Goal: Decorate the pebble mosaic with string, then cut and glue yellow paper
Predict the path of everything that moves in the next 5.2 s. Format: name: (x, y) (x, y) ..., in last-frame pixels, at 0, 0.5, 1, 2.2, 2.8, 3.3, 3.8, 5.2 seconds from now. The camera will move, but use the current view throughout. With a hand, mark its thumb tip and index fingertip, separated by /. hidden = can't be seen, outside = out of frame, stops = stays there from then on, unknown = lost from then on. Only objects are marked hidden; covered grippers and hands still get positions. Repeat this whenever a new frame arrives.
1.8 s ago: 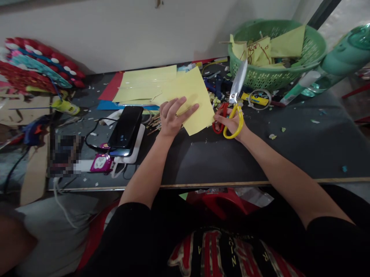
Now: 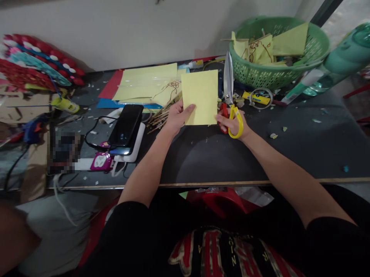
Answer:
scissors with red and yellow handles: (231, 106) (235, 106) (233, 107) (216, 122) (217, 121) (215, 119) (216, 119) (218, 115)
yellow paper square: (200, 98) (205, 103) (184, 85) (166, 80) (170, 81) (169, 79) hidden hidden
yellow paper square: (201, 99) (206, 104) (185, 86) (167, 81) (171, 82) (170, 79) hidden hidden
left hand: (194, 105)/(194, 102) (199, 108)/(195, 112) (179, 95)/(180, 103) (161, 92)/(166, 101) (163, 94)/(169, 102) (166, 97)/(171, 99) unknown
right hand: (214, 116)/(220, 121) (218, 115)/(223, 121) (224, 111)/(224, 121) (229, 112)/(219, 144) (232, 112)/(216, 141) (228, 116)/(209, 139) (234, 115)/(206, 138) (223, 111)/(217, 132)

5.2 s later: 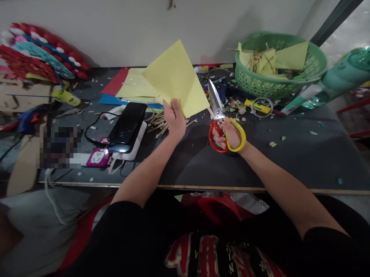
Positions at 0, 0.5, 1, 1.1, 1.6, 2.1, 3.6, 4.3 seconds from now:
scissors with red and yellow handles: (221, 120) (220, 123) (219, 126) stops
yellow paper square: hidden (165, 78) (165, 79) (165, 80) (166, 81) (170, 84) (172, 86) (169, 83)
yellow paper square: hidden (166, 79) (166, 80) (166, 81) (167, 82) (171, 84) (174, 86) (170, 84)
right hand: (227, 117)/(219, 136) (237, 115)/(220, 142) (233, 117)/(219, 146) (232, 117)/(218, 147) (236, 114)/(220, 145) (236, 114)/(220, 146) (233, 116)/(219, 145) (233, 117)/(219, 145)

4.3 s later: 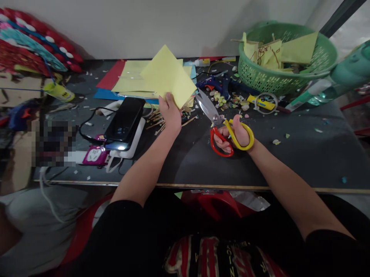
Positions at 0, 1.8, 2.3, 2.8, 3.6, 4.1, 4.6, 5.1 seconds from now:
scissors with red and yellow handles: (220, 122) (224, 118) (224, 116) (243, 107) (267, 123) (281, 132) stops
yellow paper square: (168, 76) hidden (190, 77) (193, 81) (198, 86) (191, 86) (190, 94) (187, 86)
yellow paper square: (169, 77) hidden (192, 78) (200, 90) (214, 110) (221, 97) (230, 97) (231, 102)
right hand: (238, 113)/(221, 143) (236, 119)/(215, 138) (238, 120)/(218, 138) (252, 104)/(231, 123) unknown

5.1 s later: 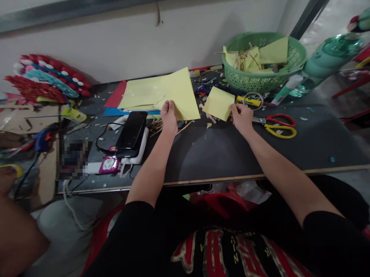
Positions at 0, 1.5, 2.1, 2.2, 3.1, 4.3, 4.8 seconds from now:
scissors with red and yellow handles: (268, 123) (247, 98) (212, 121) (213, 121) (216, 122) stops
yellow paper square: (182, 95) hidden (178, 104) (179, 105) (180, 105) (186, 106) (185, 105)
right hand: (232, 104)/(231, 114) (241, 111)/(244, 112) (238, 112)/(216, 141) (240, 110)/(217, 141) (238, 109)/(222, 141) (234, 113)/(217, 138) (232, 118)/(220, 137)

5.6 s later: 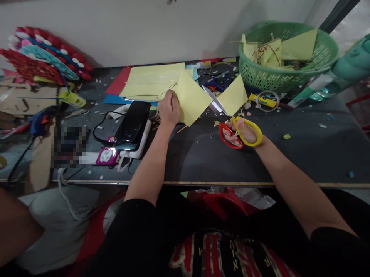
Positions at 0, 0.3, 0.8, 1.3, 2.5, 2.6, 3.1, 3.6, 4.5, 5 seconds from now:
yellow paper square: (193, 99) (192, 99) (193, 99) (196, 101) (202, 106) (202, 106) (201, 106) (201, 106) (203, 110) (202, 108)
left hand: (174, 94)/(177, 101) (174, 94)/(177, 100) (176, 94)/(179, 101) (179, 96)/(182, 103) (186, 100)/(188, 106) (186, 100)/(188, 106) (187, 99)/(188, 105) (184, 100)/(187, 104) (190, 105)/(192, 108) (188, 103)/(189, 109)
right hand: (241, 119)/(230, 135) (235, 119)/(229, 135) (243, 116)/(231, 137) (245, 118)/(228, 138) (248, 120)/(226, 138) (246, 120)/(226, 137) (242, 121)/(226, 136) (233, 121)/(225, 135) (241, 119)/(225, 138) (232, 121)/(225, 135)

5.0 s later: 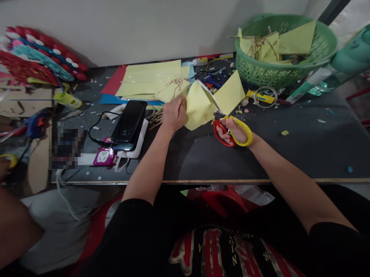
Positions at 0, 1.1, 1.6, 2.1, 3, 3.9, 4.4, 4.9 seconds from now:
scissors with red and yellow handles: (221, 115) (228, 111) (230, 110) (238, 104) (248, 96) (246, 98) (235, 106) (230, 114)
yellow paper square: (199, 106) (200, 103) (194, 102) (196, 97) (168, 90) stops
yellow paper square: (230, 92) (230, 92) (230, 92) (230, 92) (230, 92) (224, 99) (194, 93) (189, 93)
left hand: (184, 102)/(186, 107) (183, 97)/(185, 105) (181, 94)/(182, 104) (179, 93)/(181, 98) (213, 103)/(209, 93) (207, 105)/(206, 104) (184, 94)/(182, 104) (179, 93)/(175, 104)
right hand: (228, 118)/(222, 133) (238, 115)/(225, 131) (250, 109)/(223, 127) unknown

